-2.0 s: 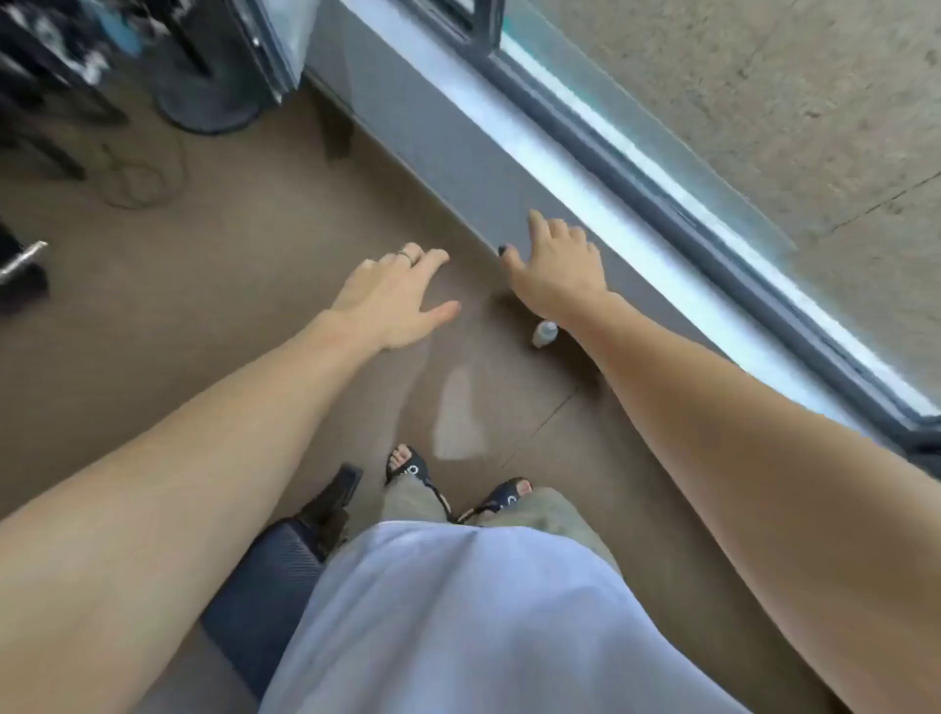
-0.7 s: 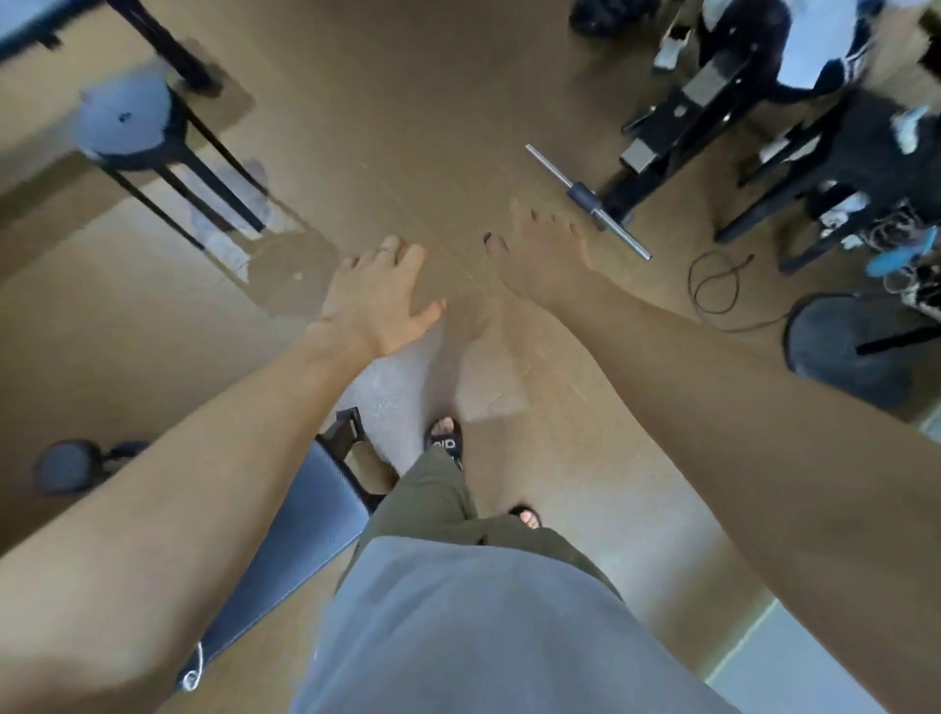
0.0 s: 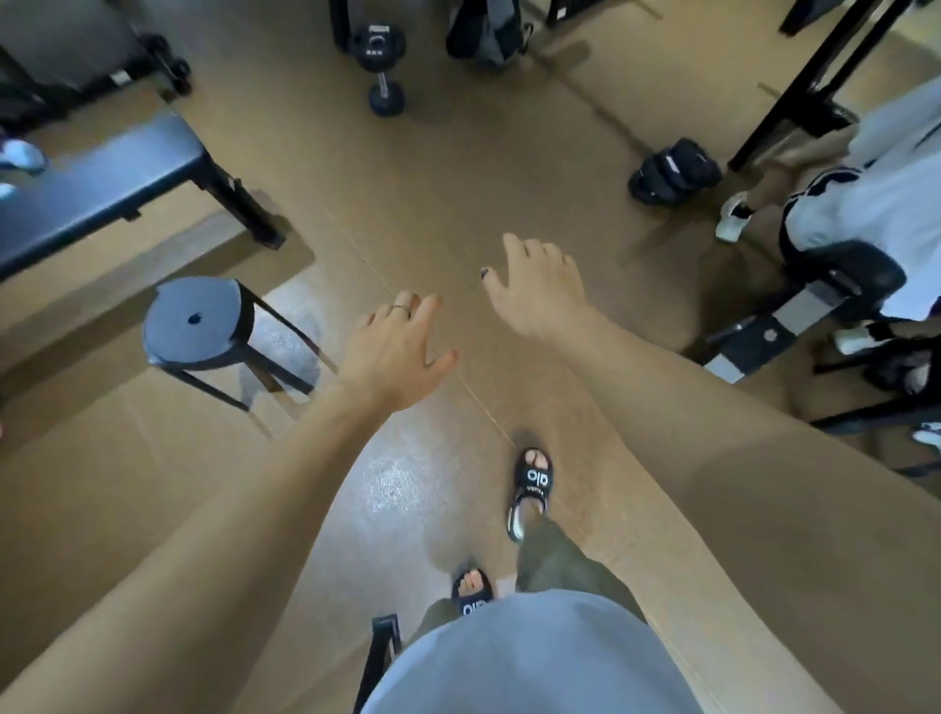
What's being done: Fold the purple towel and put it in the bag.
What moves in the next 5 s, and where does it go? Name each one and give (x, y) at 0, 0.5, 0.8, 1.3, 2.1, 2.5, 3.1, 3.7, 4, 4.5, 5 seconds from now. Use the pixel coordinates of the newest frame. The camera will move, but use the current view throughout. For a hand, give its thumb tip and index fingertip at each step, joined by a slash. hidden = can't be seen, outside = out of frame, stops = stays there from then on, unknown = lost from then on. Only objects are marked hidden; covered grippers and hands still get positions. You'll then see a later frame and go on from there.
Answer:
left hand: (452, 350)/(431, 304) (428, 58)/(406, 29) outside outside outside outside outside outside outside outside outside
right hand: (490, 266)/(512, 237) (442, 14)/(456, 1) outside outside outside outside outside outside outside outside outside

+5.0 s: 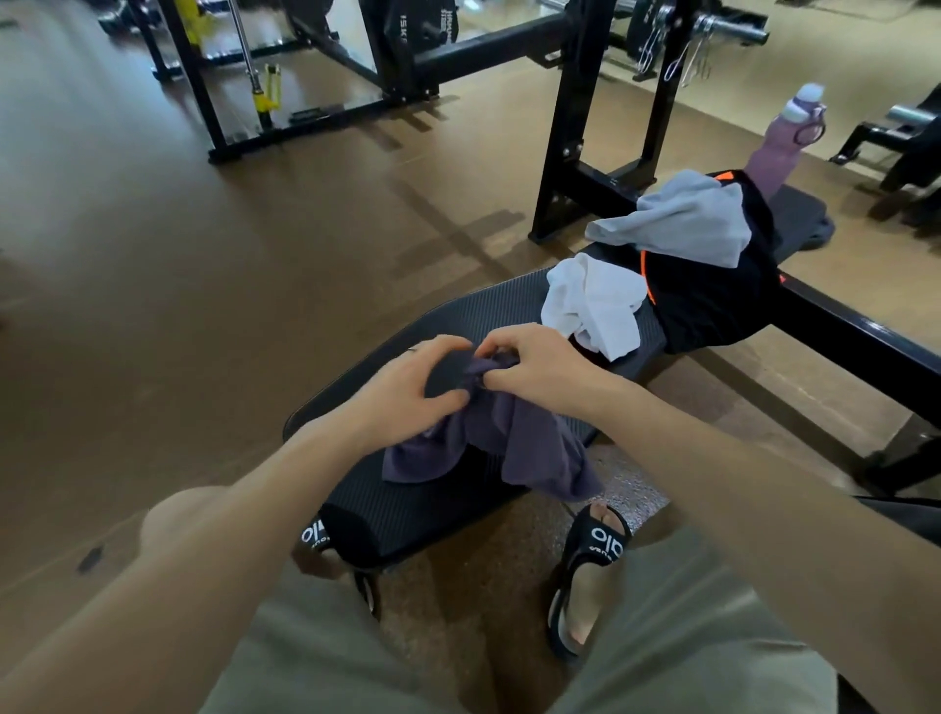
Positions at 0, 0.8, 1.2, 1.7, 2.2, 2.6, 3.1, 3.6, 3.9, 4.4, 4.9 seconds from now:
purple towel: (500, 430) (475, 395) (456, 383) (481, 391) (482, 388) (491, 422) (472, 353) (458, 307) (441, 317) (445, 316) (455, 327)
left hand: (463, 394)/(471, 350) (469, 303)/(439, 311) (423, 293)/(395, 305) (453, 318)/(437, 310) (452, 316)/(451, 322) (493, 303)/(460, 319) (409, 334)/(402, 358) (359, 282)/(373, 279) (375, 267)/(377, 276) (339, 270)/(342, 276) (375, 252)/(375, 247)
right hand: (483, 376)/(474, 370) (480, 339)/(475, 307) (516, 309)/(515, 308) (443, 274)/(448, 281) (492, 272)/(478, 268) (479, 258)/(462, 264) (555, 211)/(527, 215) (603, 233)/(585, 235) (604, 258)/(582, 262) (598, 259)/(597, 266) (602, 271)/(592, 254)

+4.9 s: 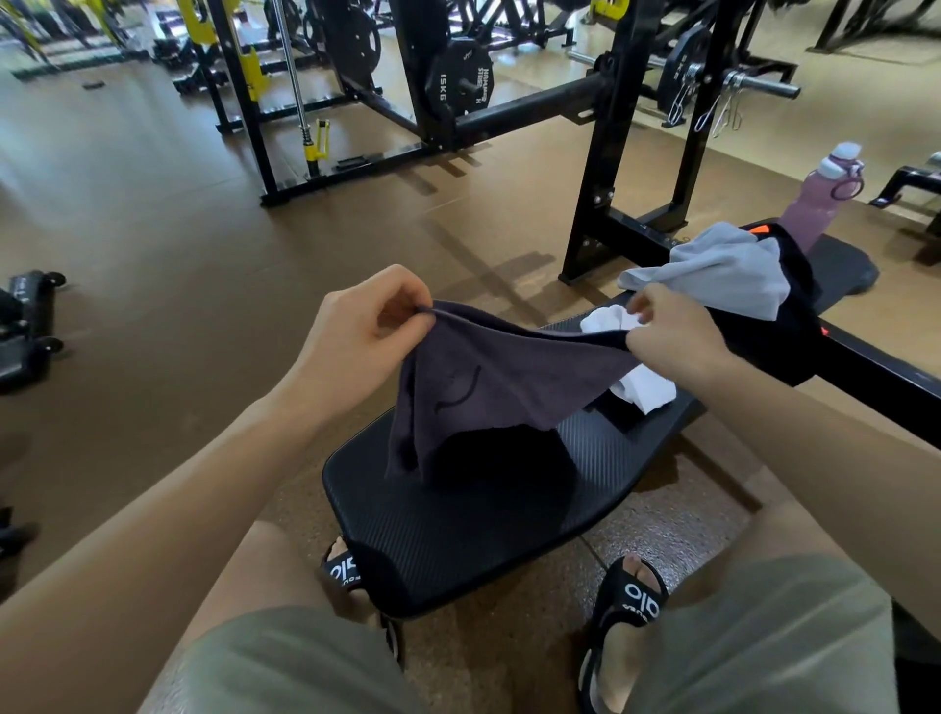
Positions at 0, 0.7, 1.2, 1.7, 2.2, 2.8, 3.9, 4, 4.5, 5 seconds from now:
purple towel: (493, 380) (472, 437) (482, 432) (499, 404) (506, 377) (482, 359) (472, 406) (473, 435) (493, 472) (500, 466)
left hand: (426, 318)/(427, 315) (464, 339)/(448, 321) (464, 358)/(457, 340) (465, 367)/(455, 367) (408, 381)/(404, 384) (358, 346)/(357, 343) (316, 391)/(316, 384) (307, 425)/(305, 417) (375, 417)/(376, 406) (394, 406)/(381, 382)
right hand: (640, 332)/(629, 314) (488, 335)/(477, 333) (481, 319)/(475, 326) (495, 272)/(487, 274) (604, 220)/(596, 225) (645, 249)/(635, 253) (633, 327)/(629, 329) (648, 359)/(648, 359) (577, 362)/(574, 364) (552, 366)/(549, 348)

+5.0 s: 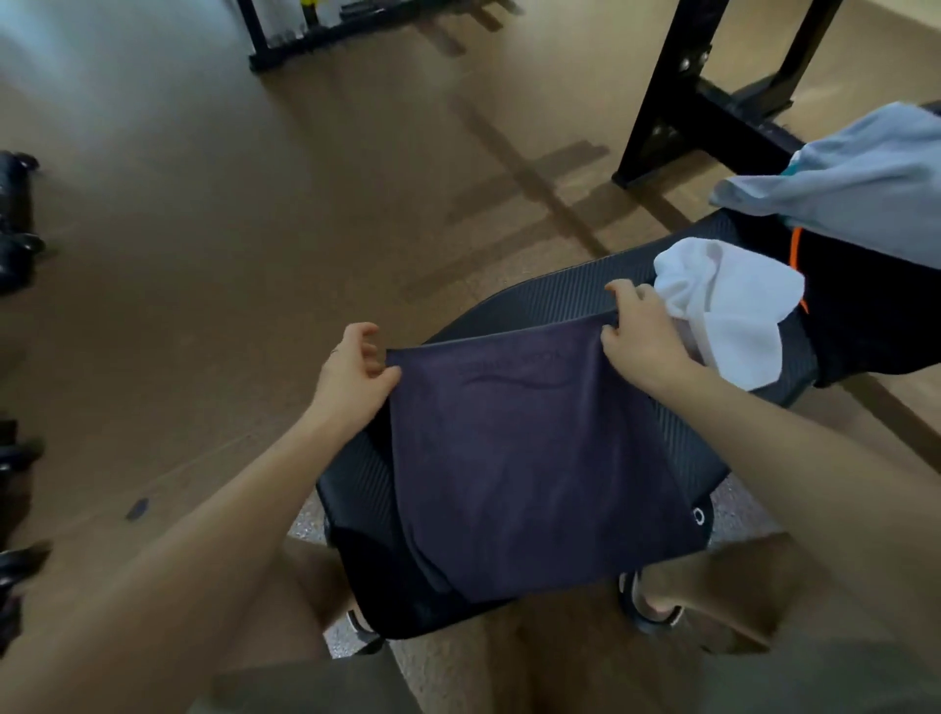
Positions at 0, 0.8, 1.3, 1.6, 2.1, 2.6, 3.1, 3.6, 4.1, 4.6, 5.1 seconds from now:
purple towel: (529, 459) (528, 481) (530, 485) (529, 481) (528, 486) (529, 464) (520, 467) (544, 466) (569, 445) (576, 446) (579, 448)
left hand: (395, 369)/(379, 334) (432, 585)/(414, 576) (385, 609)/(388, 594) (409, 575)/(391, 576) (406, 501)/(383, 476) (402, 369)/(400, 340) (373, 352)/(387, 346) (391, 324)/(416, 323) (536, 291)/(533, 295) (573, 301)/(565, 306) (574, 305)/(572, 306)
right hand: (610, 324)/(608, 297) (668, 507)/(680, 473) (685, 511)/(699, 471) (685, 514)/(702, 471) (510, 605)/(502, 583) (396, 608)/(392, 588) (386, 612)/(381, 594) (548, 584)/(555, 586) (687, 522)/(671, 516) (685, 528)/(675, 527) (690, 526)/(687, 532)

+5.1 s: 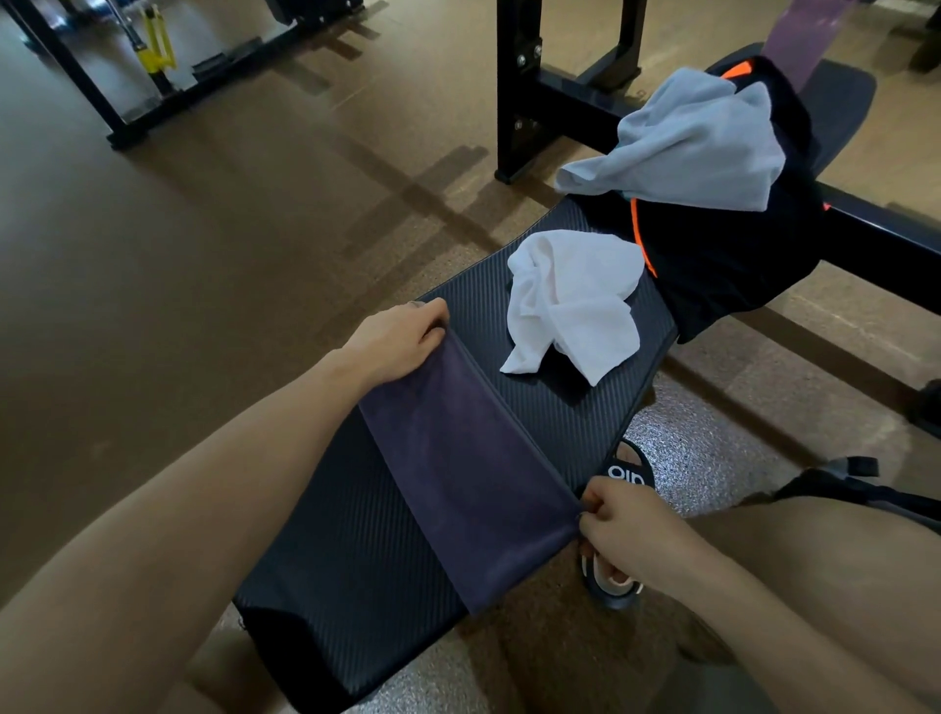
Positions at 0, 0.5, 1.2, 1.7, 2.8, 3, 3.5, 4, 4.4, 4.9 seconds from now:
purple towel: (468, 468) (466, 472) (468, 478) (467, 481) (463, 464) (463, 462) (461, 471) (452, 478) (447, 474) (451, 467)
left hand: (440, 326)/(441, 327) (438, 328)/(442, 332) (445, 342)/(460, 333) (460, 365)/(469, 365) (509, 471)/(513, 425) (514, 474)/(522, 418) (473, 630)/(462, 561) (444, 602)/(457, 582) (400, 523)/(416, 521) (415, 509)/(422, 513)
right hand: (584, 513)/(582, 521) (567, 492)/(575, 507) (557, 494)/(565, 490) (554, 493)/(566, 498) (571, 498)/(575, 504) (571, 507)/(576, 513) (566, 569)/(532, 524) (547, 562)/(524, 549) (505, 483)/(525, 496) (520, 478)/(536, 492)

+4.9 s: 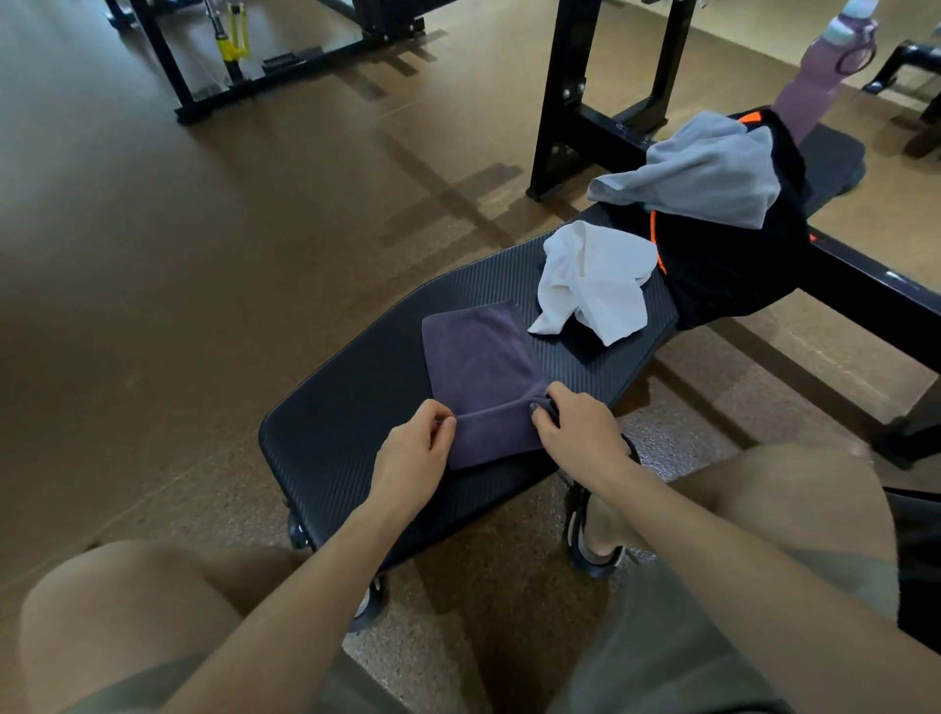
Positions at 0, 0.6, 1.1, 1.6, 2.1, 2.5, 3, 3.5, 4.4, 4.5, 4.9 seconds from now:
purple towel: (485, 386) (482, 384) (481, 380) (478, 375) (478, 371) (478, 366) (486, 371) (496, 416) outside outside hidden
left hand: (450, 419)/(454, 424) (448, 427)/(449, 401) (475, 465)/(471, 431) (437, 398)/(440, 395) (437, 397)/(436, 377) (466, 422)/(455, 391) (442, 362)/(441, 351) (475, 419)/(468, 419) outside (912, 665)/outside (940, 581)/outside
right hand: (539, 406)/(552, 416) (543, 418)/(535, 402) (541, 438)/(527, 417) (527, 369)/(533, 370) (527, 375)/(534, 361) (537, 402)/(524, 383) (519, 349)/(526, 345) (529, 381)/(549, 365) outside outside (897, 613)/(895, 588)

